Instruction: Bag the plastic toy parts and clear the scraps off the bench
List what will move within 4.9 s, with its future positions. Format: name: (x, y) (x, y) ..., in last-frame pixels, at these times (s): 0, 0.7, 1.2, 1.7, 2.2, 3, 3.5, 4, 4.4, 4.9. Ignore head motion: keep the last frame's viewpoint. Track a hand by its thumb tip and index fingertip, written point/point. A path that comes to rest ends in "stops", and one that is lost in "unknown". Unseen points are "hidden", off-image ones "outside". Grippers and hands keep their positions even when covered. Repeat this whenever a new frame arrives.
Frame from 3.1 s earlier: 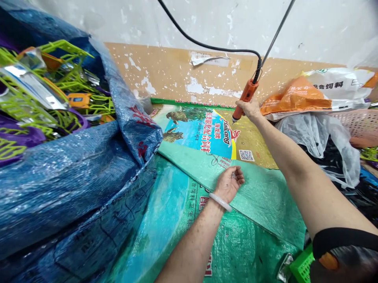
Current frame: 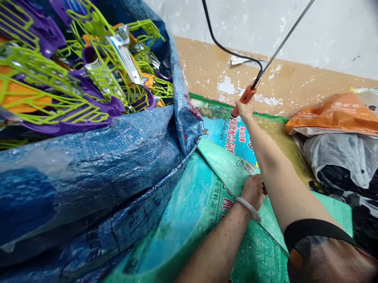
orange electric screwdriver: (245, 99) (238, 100) (247, 104) (251, 104) (254, 106) (251, 114) (260, 110) (281, 111) (338, 147) (331, 140)
handful of small screws: hidden hidden (264, 186) (264, 186) (264, 186) (262, 185) (262, 184) (255, 179) (262, 184) (261, 187)
right hand: (237, 102)/(244, 96) (230, 102)/(234, 98) (236, 109)/(242, 107) (239, 109)/(246, 106) (243, 111)/(249, 109) (240, 119)/(246, 113) (246, 116)/(254, 111) (264, 118)/(268, 106) (314, 159)/(304, 134) (313, 151)/(306, 127)

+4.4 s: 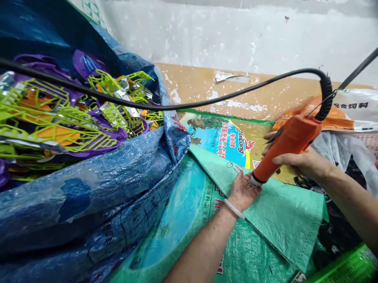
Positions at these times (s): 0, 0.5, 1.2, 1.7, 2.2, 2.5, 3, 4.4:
orange electric screwdriver: hidden (296, 141) (317, 131) (315, 137) (336, 132) (337, 133) (353, 138) hidden
green woven sack sheet: (213, 216) (213, 216) (213, 216) (213, 216) (213, 216) (213, 216) (213, 216) (203, 249)
left hand: (241, 170)/(254, 171) (252, 175)/(250, 176) (254, 176)/(254, 176) (253, 176)/(254, 176) (254, 177)/(254, 176) (254, 176)/(254, 176) (253, 177)/(254, 176) (237, 236)/(237, 240)
right hand: (271, 158)/(267, 138) (275, 151)/(272, 132) (295, 132)/(305, 126) (289, 137)/(298, 133) (319, 134)/(331, 129) (323, 133)/(335, 129) (325, 139)/(337, 132) (313, 175)/(318, 167)

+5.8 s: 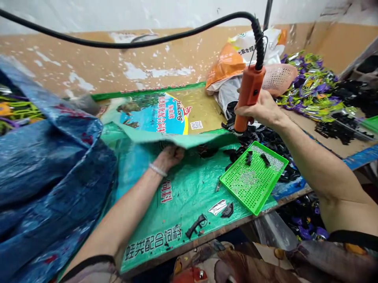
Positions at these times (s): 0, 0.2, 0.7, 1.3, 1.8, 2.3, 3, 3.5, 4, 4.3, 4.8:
orange electric screwdriver: (248, 98) (251, 91) (235, 91) (177, 115) stops
green woven sack sheet: (165, 185) (174, 165) (166, 176) stops
green perforated tray with screws: (255, 177) (255, 177) (255, 177) (255, 177) (253, 173) (253, 167) (278, 162) (183, 236) (86, 272) (105, 245) (149, 192)
left hand: (181, 137)/(179, 136) (183, 121)/(182, 120) (187, 132)/(185, 130) (248, 158)/(248, 158) (235, 161)/(230, 155) (226, 175)/(226, 177) (230, 167)/(234, 166) (133, 252)/(136, 234) outside outside/(35, 275) (118, 206)/(116, 199)
right hand: (234, 112)/(239, 99) (238, 111)/(243, 97) (217, 110)/(218, 96) (264, 142)/(263, 128) (298, 170)/(293, 163) (280, 156)/(277, 153) (314, 150)/(314, 150) (229, 200)/(236, 200) (215, 214)/(216, 211) (198, 229)/(199, 222) (214, 159)/(212, 153)

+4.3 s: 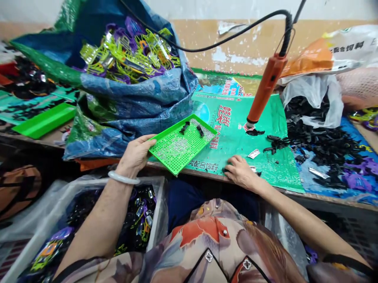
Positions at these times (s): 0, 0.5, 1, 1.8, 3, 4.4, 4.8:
green perforated tray with screws: (182, 143) (205, 135) (216, 125) (212, 124) stops
small black plastic toy part: (200, 130) (200, 130) (200, 130) (200, 130) (218, 113) (274, 133) (277, 132)
bunch of black plastic toy parts: (276, 143) (278, 144) (280, 145) (273, 147) (290, 144) (294, 150) (284, 149)
left hand: (158, 141)/(158, 137) (188, 132)/(187, 129) (198, 121)/(198, 117) (218, 116)/(219, 114) (217, 117)/(218, 116) (267, 138)/(270, 137) (273, 139)/(273, 137)
right hand: (225, 173)/(226, 171) (255, 137)/(255, 133) (276, 127)/(276, 126) (271, 138)/(272, 138) (292, 131)/(293, 132) (300, 148)/(301, 152) (287, 153)/(286, 148)

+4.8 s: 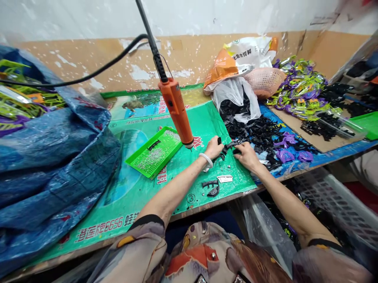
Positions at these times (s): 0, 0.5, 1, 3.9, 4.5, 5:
small black plastic toy part: (219, 141) (221, 148) (223, 151) hidden hidden hidden
bunch of black plastic toy parts: (235, 149) (241, 149) (237, 155) hidden (238, 121) hidden
left hand: (221, 146)/(221, 144) (222, 151)/(222, 149) (223, 156)/(223, 152) (226, 110)/(216, 102) (225, 94)/(224, 94) (209, 80)/(213, 85)

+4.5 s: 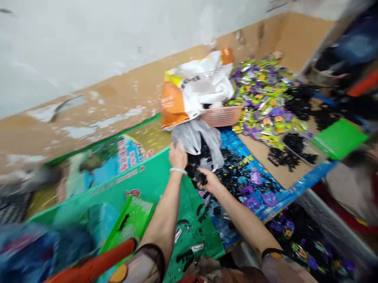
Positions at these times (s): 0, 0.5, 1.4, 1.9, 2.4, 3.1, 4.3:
green woven sack sheet: (127, 212) (127, 212) (127, 212) (127, 212) (127, 212) (127, 212) (128, 253)
white plastic bag of black parts: (198, 145) (191, 147) (195, 137) (141, 164) (137, 168) (143, 168) (143, 168)
left hand: (181, 149)/(181, 144) (154, 147)/(162, 150) (141, 122)/(148, 122) outside (86, 193)/(97, 184) unknown
right hand: (198, 170)/(197, 172) (188, 138)/(192, 132) (206, 109)/(215, 109) unknown

